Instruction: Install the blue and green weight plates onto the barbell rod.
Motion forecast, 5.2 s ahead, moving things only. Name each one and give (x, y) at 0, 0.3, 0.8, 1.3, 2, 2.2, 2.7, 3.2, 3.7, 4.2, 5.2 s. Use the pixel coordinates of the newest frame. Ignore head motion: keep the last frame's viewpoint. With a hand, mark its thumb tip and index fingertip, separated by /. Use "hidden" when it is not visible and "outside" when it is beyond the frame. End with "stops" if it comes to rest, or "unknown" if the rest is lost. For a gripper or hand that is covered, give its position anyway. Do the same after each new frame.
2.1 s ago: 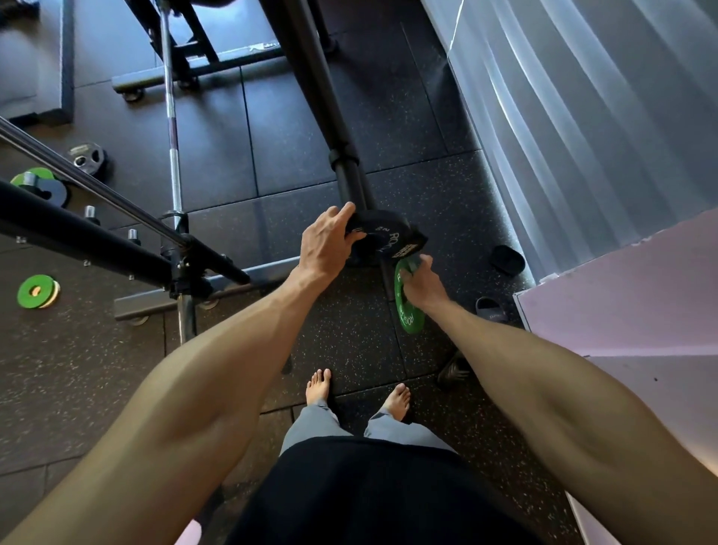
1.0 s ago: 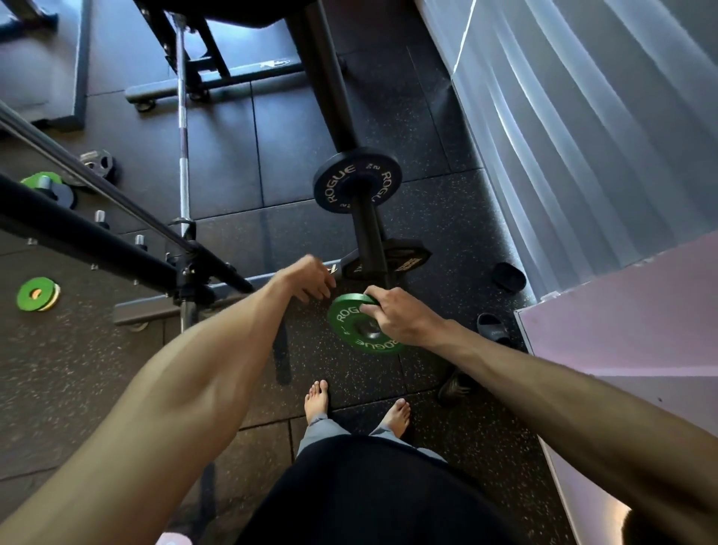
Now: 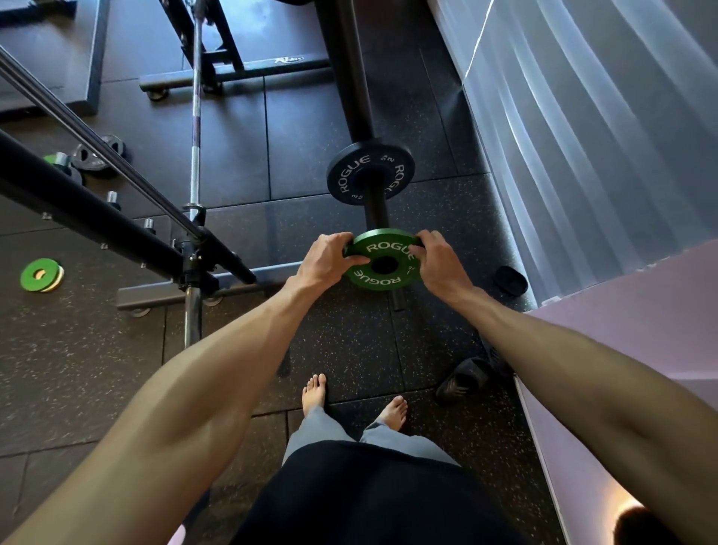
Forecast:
green Rogue weight plate: (384, 260) (385, 250) (378, 191) (371, 186) stops
green Rogue weight plate: (39, 274) (39, 274) (39, 274) (39, 274) (39, 274) (39, 274) (39, 274) (39, 274) (39, 274) (39, 274) (21, 273)
small white weight plate: (54, 281) (54, 281) (54, 281) (54, 281) (54, 281) (54, 281) (54, 281) (54, 281) (54, 281) (54, 281) (40, 268)
left hand: (364, 259)/(353, 250) (364, 248)/(354, 237) (354, 190)/(346, 183) (329, 236)/(314, 230) (142, 438)/(141, 444) (80, 481)/(78, 491) outside outside outside outside (14, 270)/(15, 271)
right hand: (413, 244)/(415, 248) (414, 240)/(420, 239) (398, 199)/(402, 188) (400, 259)/(400, 261) (154, 410)/(169, 408) (72, 452)/(93, 442) outside outside outside (4, 282)/(14, 286) (35, 282)/(41, 276)

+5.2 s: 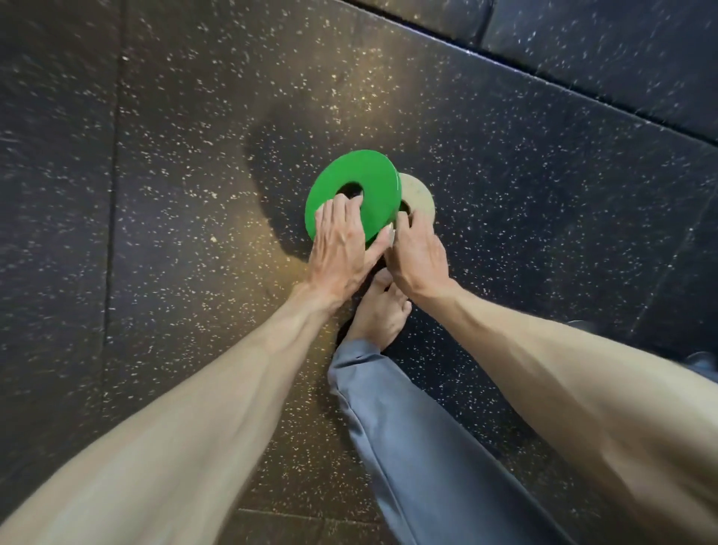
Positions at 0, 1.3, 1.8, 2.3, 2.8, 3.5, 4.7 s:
green Rogue weight plate: (352, 196) hidden hidden hidden hidden hidden outside
small white weight plate: (408, 205) hidden hidden hidden hidden hidden outside

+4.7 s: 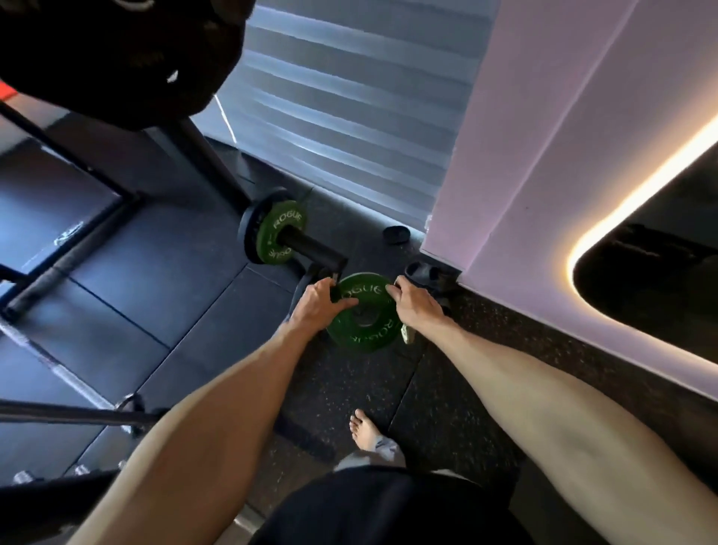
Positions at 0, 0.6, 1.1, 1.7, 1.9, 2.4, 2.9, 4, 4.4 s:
green Rogue weight plate: (365, 311) (344, 264) (338, 261) (314, 235) (300, 228) (295, 231) stops
small white weight plate: (407, 331) (385, 264) (376, 250) (382, 253) (376, 255) (367, 271) (342, 259) (312, 240) (312, 240)
left hand: (355, 300)/(334, 296) (337, 250)/(320, 254) (332, 250)/(313, 253) (310, 236)/(294, 230) (294, 228)/(276, 222) (326, 308)/(332, 300) (336, 277)/(330, 282) (327, 330)/(319, 340) (318, 491)/(324, 499)
right hand: (388, 284)/(397, 295) (359, 232)/(363, 240) (347, 225)/(346, 232) (359, 244)/(362, 241) (373, 252)/(367, 245) (367, 269)/(365, 262) (347, 239)/(342, 237) (367, 286)/(367, 285) (321, 431)/(323, 436)

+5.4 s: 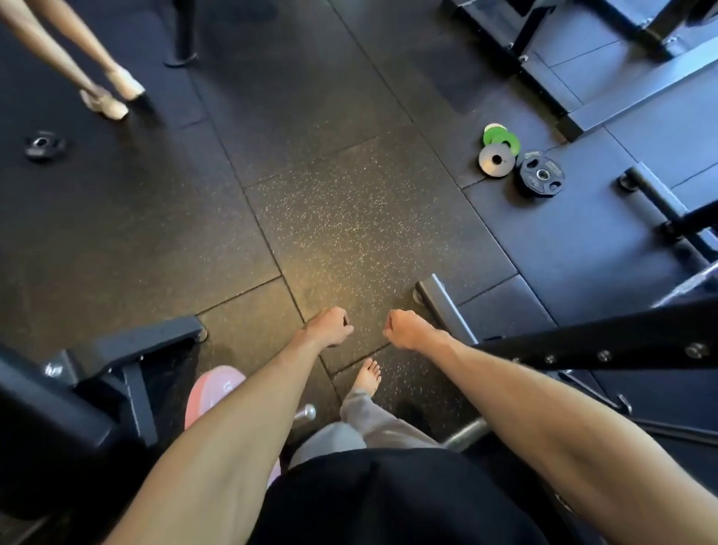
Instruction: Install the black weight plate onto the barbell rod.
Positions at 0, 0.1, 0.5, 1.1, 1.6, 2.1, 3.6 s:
left hand: (350, 327)/(345, 329) (353, 289)/(348, 292) (375, 173)/(370, 177) (443, 79)/(437, 85) (527, 44)/(519, 50) (575, 49)/(567, 51) (539, 154)/(535, 149)
right hand: (390, 329)/(394, 329) (394, 294)/(397, 297) (413, 172)/(414, 181) (464, 94)/(463, 106) (535, 63)/(529, 74) (590, 63)/(584, 72) (568, 180)/(571, 188)

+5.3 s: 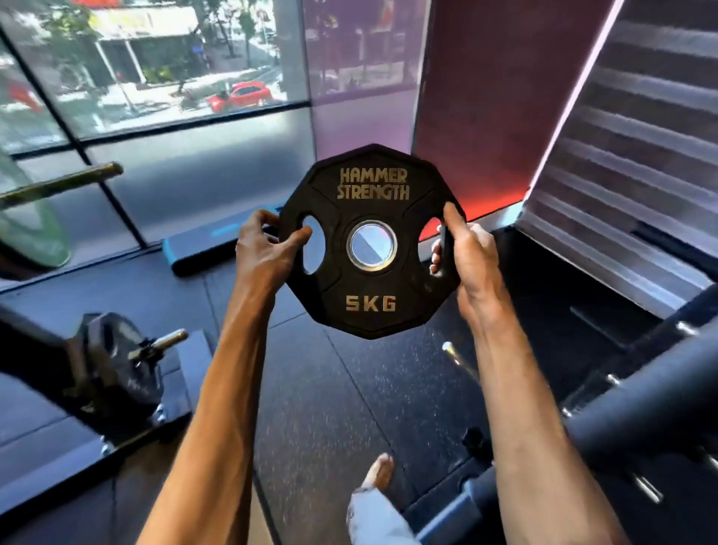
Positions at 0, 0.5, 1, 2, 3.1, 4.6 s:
black Hammer Strength 5 kg plate: (372, 243) (425, 125) (482, 63) outside outside outside
left hand: (313, 228)/(290, 230) (387, 105)/(372, 105) (456, 43)/(449, 41) (707, 13)/(702, 13) outside outside
right hand: (443, 205)/(439, 235) (483, 99)/(471, 123) (528, 36)/(520, 61) outside outside outside

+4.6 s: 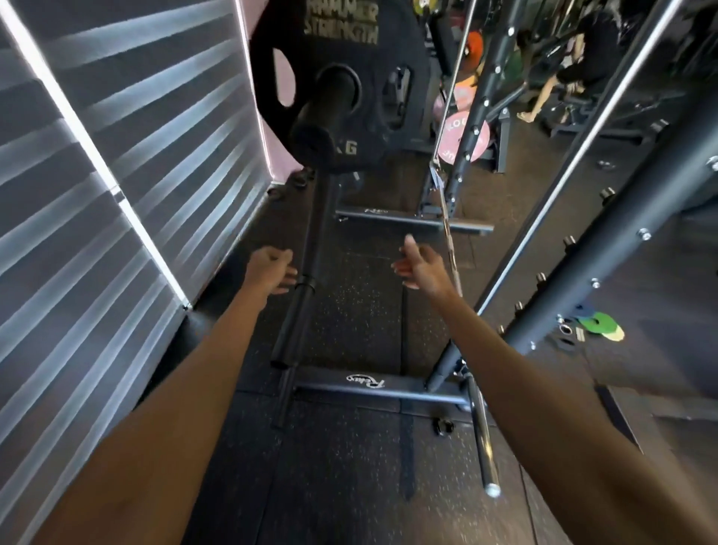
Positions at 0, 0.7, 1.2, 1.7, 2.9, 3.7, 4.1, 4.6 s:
black Hammer Strength 5 kg plate: (568, 333) (568, 333) (568, 333) (568, 333) (568, 333) (565, 334) (575, 336) (619, 293)
left hand: (293, 253)/(292, 260) (588, 432)/(588, 441) (701, 442)/(693, 444) (676, 343)/(677, 346) (579, 322)/(577, 325) (556, 320)/(557, 314) (552, 332)/(547, 329) (594, 291)/(587, 291)
right hand: (405, 239)/(399, 256) (621, 454)/(615, 466) outside (706, 364)/(701, 372) (589, 340)/(589, 342) (571, 349)/(573, 357) (600, 340)/(609, 344) (646, 295)/(654, 298)

